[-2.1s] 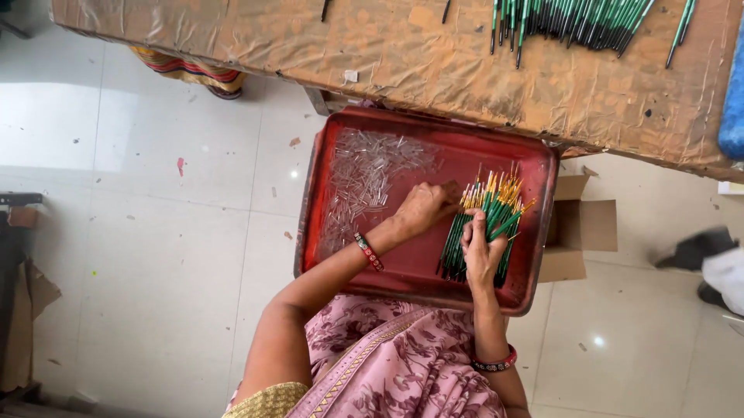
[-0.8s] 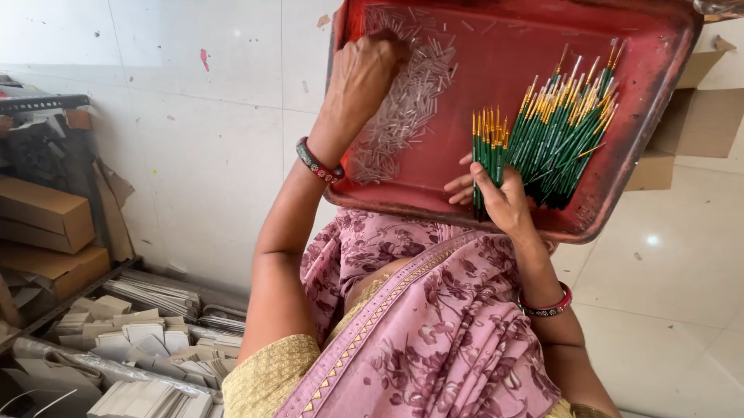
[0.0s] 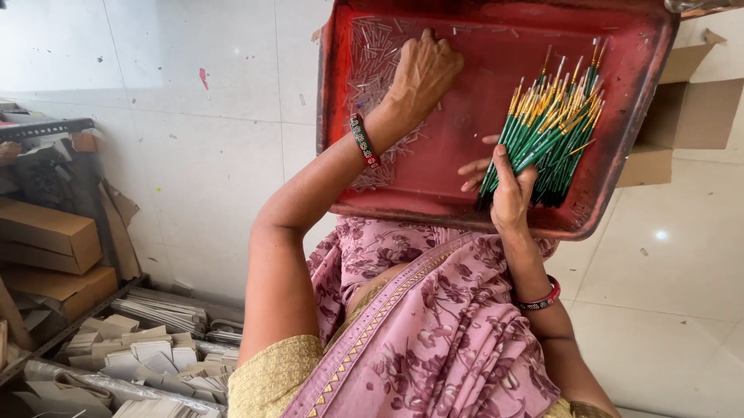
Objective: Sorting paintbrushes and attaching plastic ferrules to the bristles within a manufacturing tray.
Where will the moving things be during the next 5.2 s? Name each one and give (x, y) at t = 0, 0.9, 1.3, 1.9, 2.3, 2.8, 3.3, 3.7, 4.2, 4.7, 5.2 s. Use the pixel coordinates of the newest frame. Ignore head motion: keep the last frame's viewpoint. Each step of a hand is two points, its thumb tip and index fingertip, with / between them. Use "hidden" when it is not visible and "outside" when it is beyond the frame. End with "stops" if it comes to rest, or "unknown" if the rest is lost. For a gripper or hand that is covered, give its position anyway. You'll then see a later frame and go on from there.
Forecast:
bunch of green paintbrushes: (525, 151) (595, 129) (597, 124) (586, 146) (536, 127) (582, 140) (580, 141) (570, 118) (593, 129) outside (599, 142)
single green paintbrush: hidden hidden hidden (529, 126) (500, 106) (479, 135) hidden hidden hidden hidden hidden
single green paintbrush: hidden hidden hidden hidden hidden (536, 124) (533, 125) (496, 116) hidden hidden hidden
left hand: (436, 64)/(439, 65) (419, 62)/(424, 65) (474, 74)/(470, 61) (531, 61)/(553, 54) (510, 82)/(515, 50) (530, 78)/(552, 67) (534, 82)/(548, 75) (507, 99)/(505, 73) (535, 136)/(565, 70) (510, 115)/(512, 103) (420, 31)/(422, 15)
right hand: (503, 147)/(488, 145) (569, 124)/(550, 115) (554, 132)/(545, 127) (523, 143)/(539, 142) (521, 127)/(525, 123) (536, 140)/(542, 136) (529, 141)/(529, 139) (541, 121)/(549, 112) (537, 129)/(565, 111) (721, 219)/(730, 214) (571, 143)/(565, 130)

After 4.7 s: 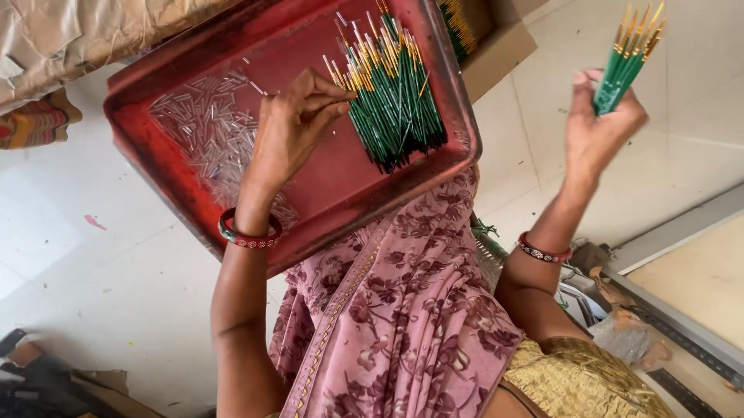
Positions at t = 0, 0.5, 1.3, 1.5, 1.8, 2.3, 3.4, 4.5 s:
bunch of green paintbrushes: (622, 70) (433, 83) (398, 99) (402, 94) (405, 90) (380, 126) (403, 99) (406, 87)
left hand: (341, 107)/(337, 96) (211, 84)/(201, 70) (279, 81)/(276, 83) (268, 84)/(269, 72) (236, 76)/(239, 57) (243, 66)/(236, 54) (304, 35)/(306, 37) (333, 84)/(335, 67)
right hand: (575, 84)/(579, 76) (411, 98)/(403, 87) (367, 111)/(360, 112) (373, 110)/(365, 111) (381, 107)/(367, 110) (372, 139)/(362, 142) (393, 112)/(380, 115) (379, 117)/(374, 117)

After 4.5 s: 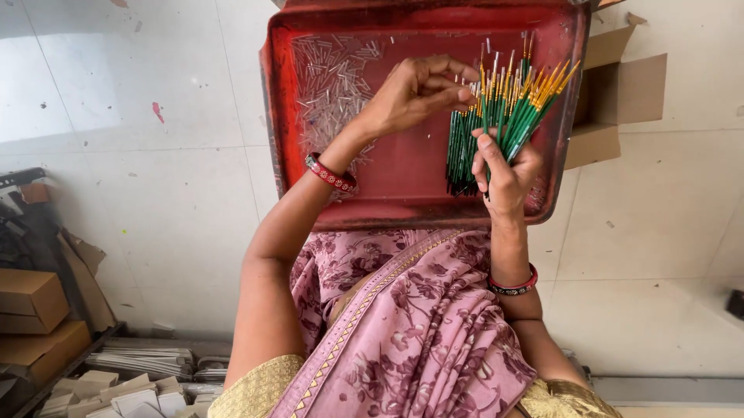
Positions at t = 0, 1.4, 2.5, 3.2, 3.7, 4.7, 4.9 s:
bunch of green paintbrushes: (525, 122) (521, 130) (519, 130) (511, 111) (514, 127) (526, 110) (492, 123)
single green paintbrush: hidden hidden (480, 117) (467, 82) hidden hidden hidden
left hand: (461, 91)/(469, 78) (462, 69)/(482, 66) (464, 73)/(482, 64) (449, 91)/(447, 71) (461, 69)/(478, 63) (446, 137)/(442, 103) (447, 142)/(438, 103)
right hand: (487, 138)/(481, 136) (477, 144)/(474, 145) (476, 143)/(473, 143) (489, 123)/(485, 116) (475, 141)/(473, 145) (504, 128)/(517, 124) (477, 142)/(485, 137)

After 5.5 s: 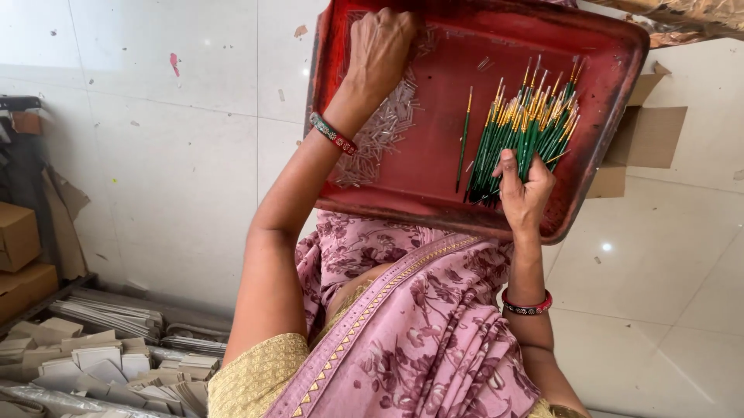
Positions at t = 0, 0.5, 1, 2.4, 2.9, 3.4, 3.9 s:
bunch of green paintbrushes: (528, 145) (527, 132) (554, 121) (565, 128) (559, 142) (563, 125) (556, 144)
single green paintbrush: hidden hidden hidden (544, 124) (526, 136) (472, 147) (473, 151)
left hand: (405, 39)/(413, 30) (428, 33)/(434, 33) (419, 48)/(422, 44) (507, 104)/(513, 92) (524, 90)/(540, 89) (491, 100)/(491, 85) (519, 79)/(534, 76)
right hand: (508, 151)/(502, 160) (509, 139)/(498, 150) (539, 136)/(517, 130) (540, 137)/(527, 128) (521, 148)/(512, 152) (542, 134)/(529, 127) (513, 153)/(510, 152)

